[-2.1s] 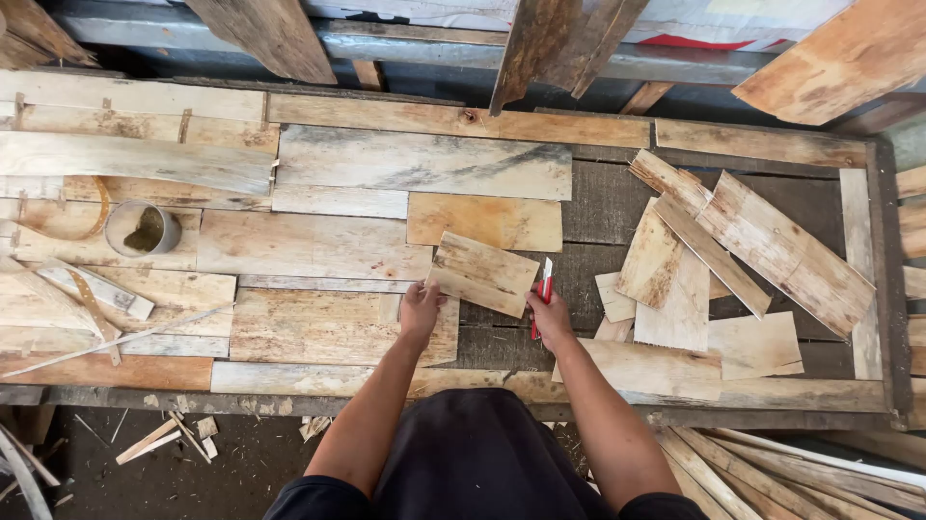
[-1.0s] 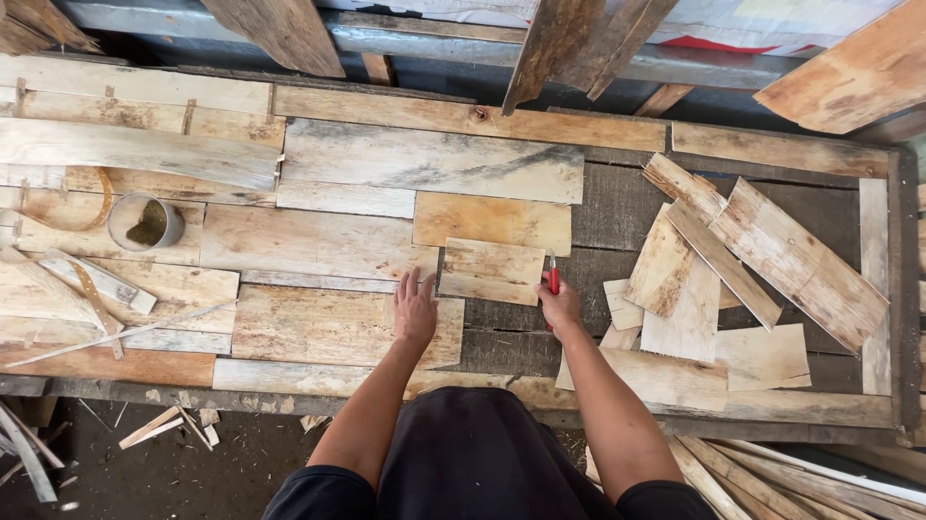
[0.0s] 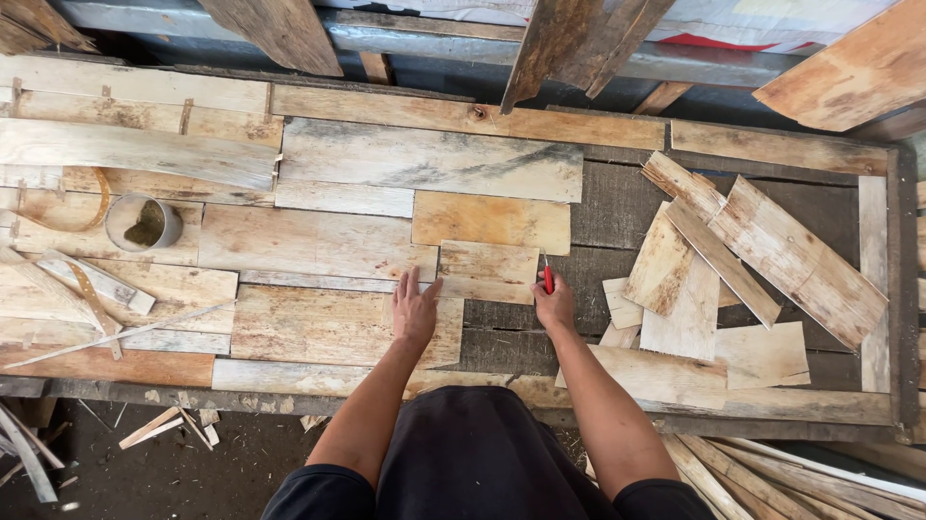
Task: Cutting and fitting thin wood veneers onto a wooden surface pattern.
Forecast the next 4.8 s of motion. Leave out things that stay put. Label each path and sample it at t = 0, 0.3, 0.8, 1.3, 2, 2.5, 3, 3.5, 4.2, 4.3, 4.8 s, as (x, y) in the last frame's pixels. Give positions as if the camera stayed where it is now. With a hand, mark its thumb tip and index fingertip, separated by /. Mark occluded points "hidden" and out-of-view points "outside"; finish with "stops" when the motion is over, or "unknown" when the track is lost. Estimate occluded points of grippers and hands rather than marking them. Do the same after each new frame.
red utility knife: (548, 279) (546, 278) (548, 277) (546, 278) (540, 279) (540, 278) (539, 279) (538, 280) (498, 261) (484, 259) (466, 250)
left hand: (432, 303)/(441, 279) (432, 302)/(441, 279) (433, 301)/(439, 278) (434, 301)/(440, 278) (427, 303)/(439, 274) (454, 300)/(482, 271) (463, 299)/(482, 270) (465, 297)/(482, 270) (466, 295)/(482, 271) stops
right hand: (533, 284)/(541, 273) (532, 286)/(538, 274) (533, 285)/(539, 276) (530, 286)/(537, 278) (528, 286)/(539, 277) (530, 287)/(539, 278) (530, 286)/(539, 276) (529, 287)/(540, 276) (498, 267)/(494, 252) (487, 268)/(483, 252) (470, 252)/(462, 239)

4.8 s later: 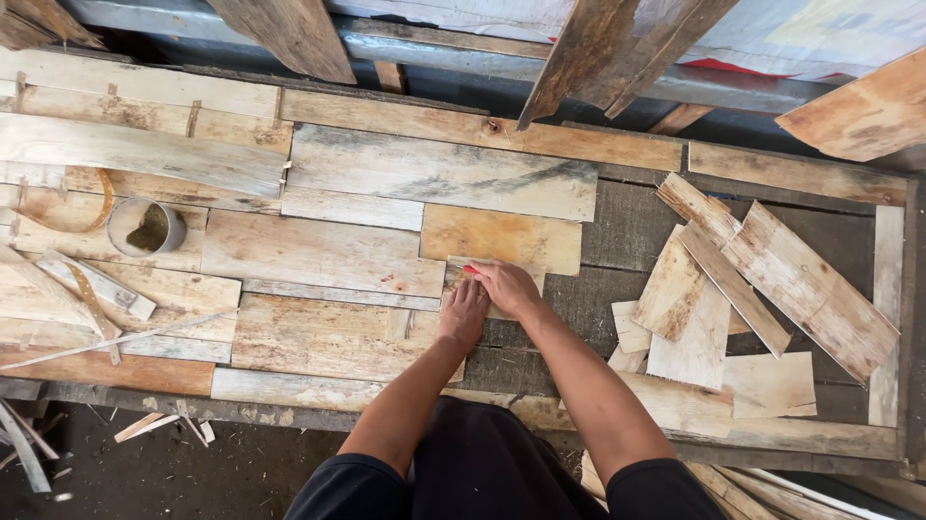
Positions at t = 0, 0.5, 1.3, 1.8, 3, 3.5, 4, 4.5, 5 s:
red utility knife: (473, 272) (472, 271) (470, 267) (469, 265) (471, 263) (476, 263) (482, 265) (487, 263) (497, 264)
right hand: (477, 275)/(469, 260) (474, 274)/(467, 261) (475, 269)/(468, 260) (472, 264)/(473, 264) (483, 268)/(473, 256) (486, 271)/(478, 256) (491, 270)/(483, 255) (497, 271)/(487, 256) (506, 270)/(498, 257)

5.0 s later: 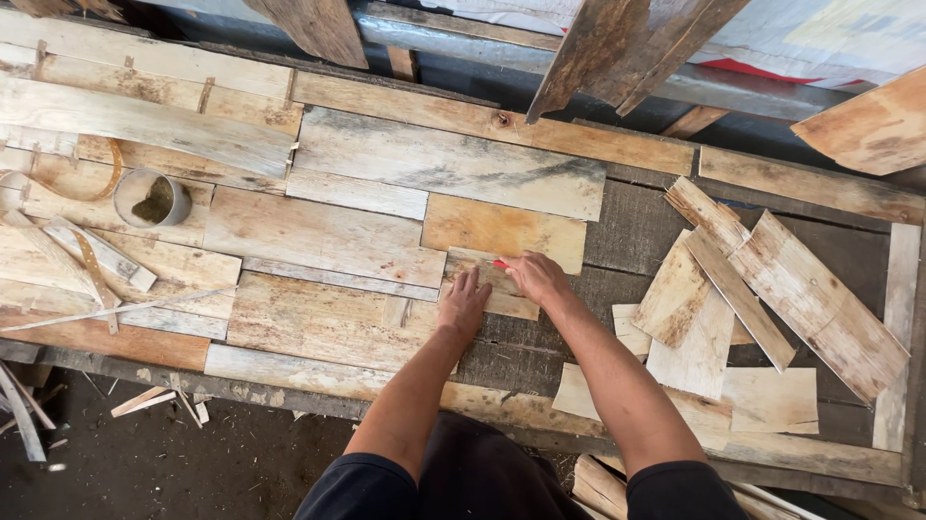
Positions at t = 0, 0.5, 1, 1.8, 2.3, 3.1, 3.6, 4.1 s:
red utility knife: (501, 264) (508, 265) (519, 267) (532, 270) (542, 271) (610, 290) (617, 297) (617, 298)
orange-tinted veneer rectangle: (503, 234) (503, 234) (503, 234) (503, 234) (502, 234) (555, 247) stops
right hand: (509, 271)/(502, 258) (517, 274)/(509, 259) (528, 277)/(520, 263) (539, 278)/(532, 262) (551, 279)/(542, 265) (617, 299)/(607, 286) (621, 304)/(616, 293) (626, 306)/(619, 296)

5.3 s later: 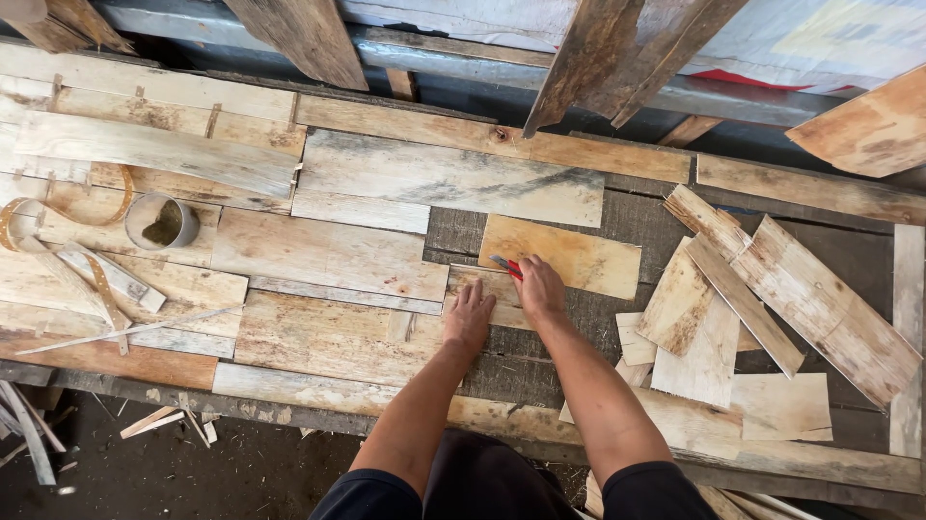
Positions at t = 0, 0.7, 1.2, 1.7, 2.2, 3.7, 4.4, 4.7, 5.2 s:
red utility knife: (514, 269) (541, 296) (532, 276) (506, 274) (487, 269) (488, 267) (489, 268) (522, 264) (521, 261)
orange-tinted veneer rectangle: (560, 257) (560, 257) (560, 259) (538, 254) (514, 248) stops
left hand: (481, 316)/(490, 299) (481, 318)/(491, 297) (478, 317)/(490, 289) (482, 314)/(490, 284) (481, 313)/(489, 284) (475, 316)/(488, 271) stops
right hand: (513, 280)/(522, 272) (532, 300)/(545, 299) (535, 292)/(539, 269) (514, 291)/(515, 265) (496, 283)/(493, 260) (500, 280)/(489, 260) (502, 281)/(490, 259) (527, 282)/(525, 256) (526, 277)/(526, 252)

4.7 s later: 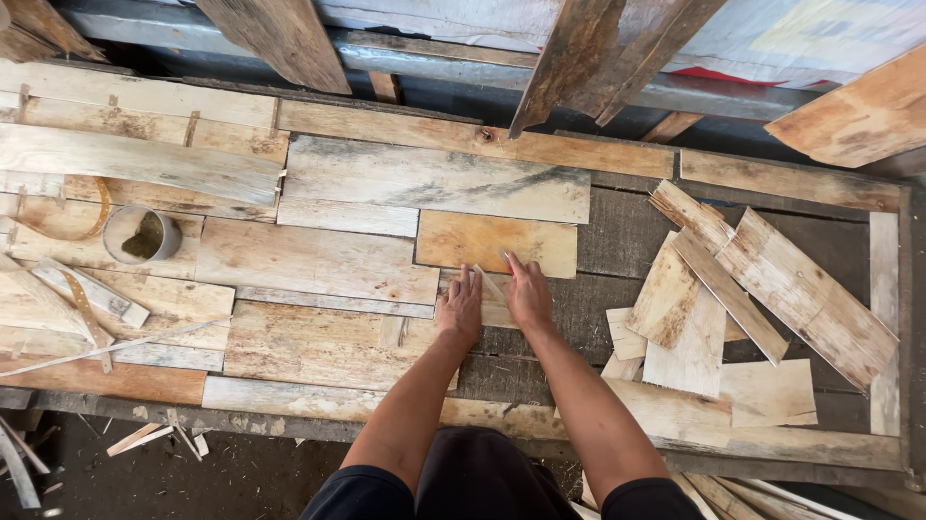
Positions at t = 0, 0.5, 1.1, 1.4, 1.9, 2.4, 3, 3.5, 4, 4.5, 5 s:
red utility knife: (509, 261) (509, 259) (526, 225) (524, 223) (527, 234) (520, 247) (556, 280) (557, 284) (553, 290) (538, 293) (537, 294)
right hand: (515, 280)/(513, 254) (514, 275)/(514, 250) (529, 241)/(530, 212) (532, 242)/(529, 215) (534, 252)/(532, 222) (524, 262)/(531, 235) (541, 287)/(575, 266) (542, 289)/(579, 271) (539, 293)/(563, 280) (523, 301)/(542, 290) (524, 302)/(543, 290)

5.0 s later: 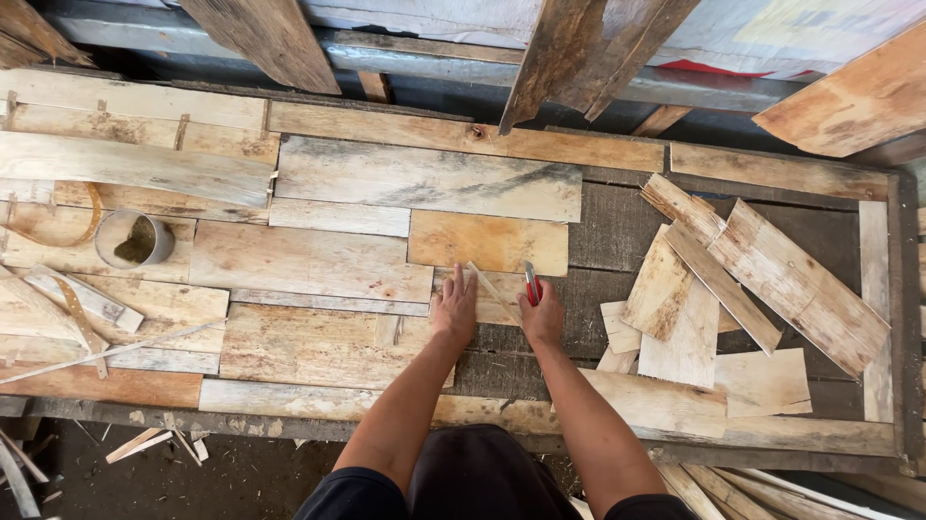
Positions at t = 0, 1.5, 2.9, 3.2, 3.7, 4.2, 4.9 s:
red utility knife: (531, 286) (531, 285) (530, 289) (512, 295) (501, 300) (499, 317) (461, 359)
thin veneer offcut strip: (498, 296) (498, 296) (498, 296) (498, 296) (487, 294) (481, 311) (432, 379)
left hand: (458, 312)/(471, 269) (427, 306)/(434, 282) (423, 312)/(440, 284) (433, 303)/(441, 286) (435, 306)/(441, 285) (439, 305)/(439, 289) (429, 333)/(426, 331)
right hand: (518, 294)/(537, 282) (520, 294)/(536, 280) (517, 299)/(535, 284) (506, 300)/(518, 285) (499, 311)/(508, 292) (494, 326)/(505, 306) (453, 375)/(454, 352)

